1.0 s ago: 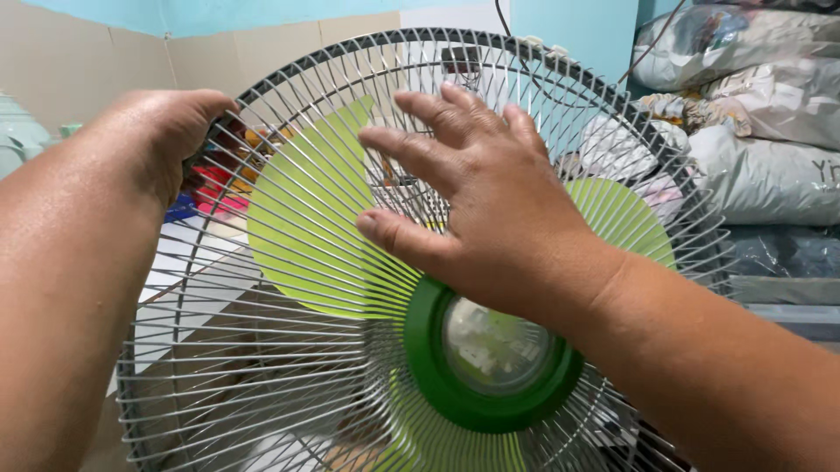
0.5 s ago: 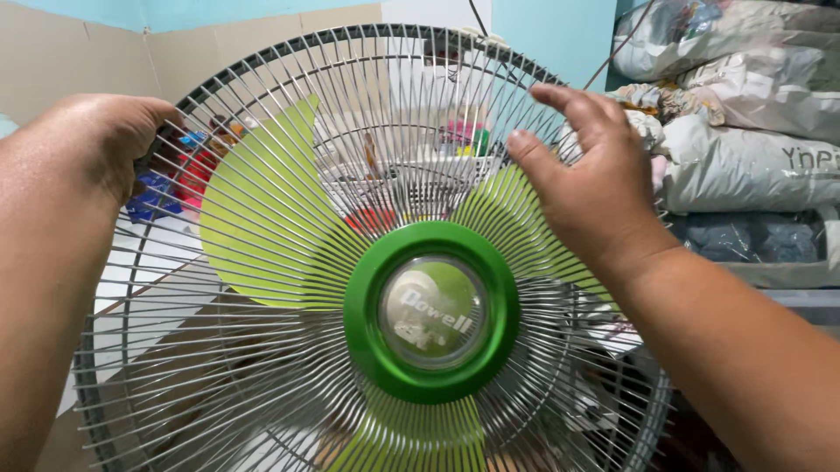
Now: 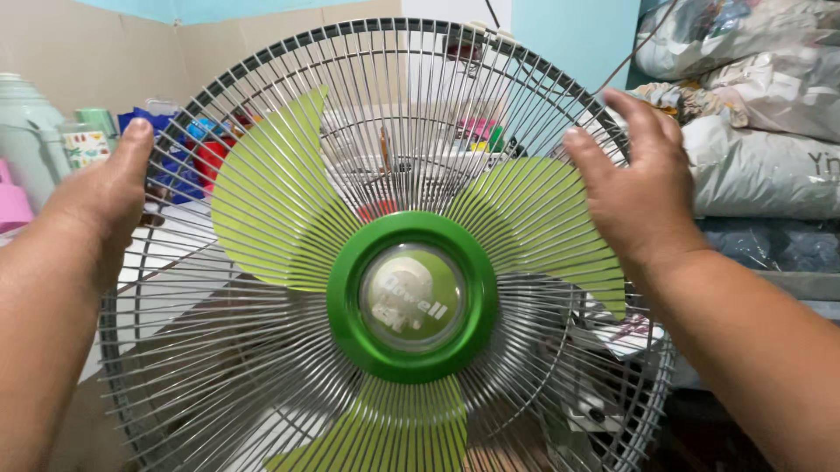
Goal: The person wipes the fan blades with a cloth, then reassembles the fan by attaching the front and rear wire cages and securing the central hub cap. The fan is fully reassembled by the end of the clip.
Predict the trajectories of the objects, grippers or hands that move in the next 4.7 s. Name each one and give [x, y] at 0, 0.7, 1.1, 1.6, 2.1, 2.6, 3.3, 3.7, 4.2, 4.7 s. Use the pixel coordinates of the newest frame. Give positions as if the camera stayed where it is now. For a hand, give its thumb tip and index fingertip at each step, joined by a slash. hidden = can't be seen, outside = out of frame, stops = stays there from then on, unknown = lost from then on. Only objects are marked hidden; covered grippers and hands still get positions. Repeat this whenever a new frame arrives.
green-bladed pedestal fan: [411, 298] [373, 302] [409, 299] [385, 292] [381, 332] [381, 332] [381, 332] [381, 332] [381, 332] [379, 296]
left hand: [119, 159]/[171, 213] [52, 217]/[105, 260] [54, 339]/[125, 346] [67, 399]/[143, 403] [89, 467]/[95, 429] outside/[140, 466] outside outside outside/[180, 373] [276, 269]/[214, 163]
right hand: [576, 141]/[611, 102] [636, 133]/[607, 155] [695, 218]/[663, 231] [605, 316]/[675, 303] [504, 398]/[589, 316] [519, 413]/[605, 320] outside outside [444, 437]/[492, 269] [338, 292]/[379, 164]

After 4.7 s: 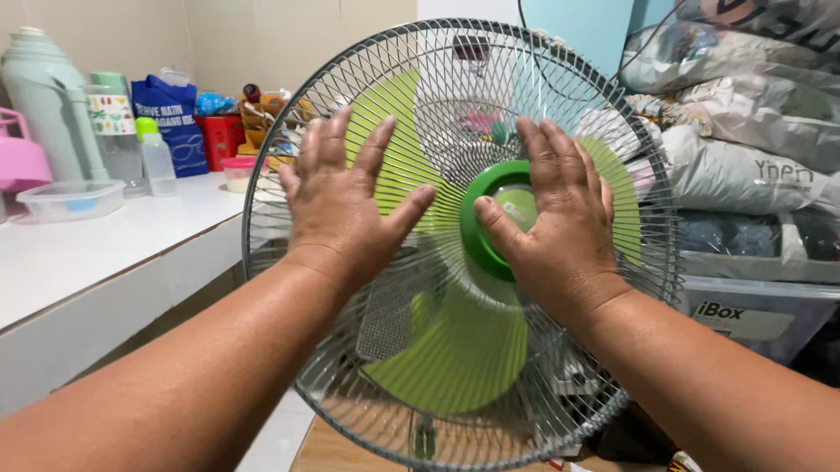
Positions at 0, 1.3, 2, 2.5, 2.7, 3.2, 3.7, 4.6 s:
green-bladed pedestal fan: [505, 216] [492, 238] [494, 264] [506, 232] [505, 221] [515, 228] [517, 236] [560, 264]
left hand: [433, 195]/[390, 119] [244, 131]/[257, 171] [211, 192]/[223, 214] [235, 162]/[266, 192] [237, 165]/[243, 211] [225, 203]/[263, 235] [245, 213]/[220, 242] [439, 294]/[350, 256]
right hand: [481, 210]/[524, 124] [665, 110]/[661, 147] [683, 92]/[662, 122] [686, 119]/[685, 142] [598, 123]/[633, 90] [535, 160]/[568, 104] [603, 183]/[633, 127] [726, 268]/[730, 191]

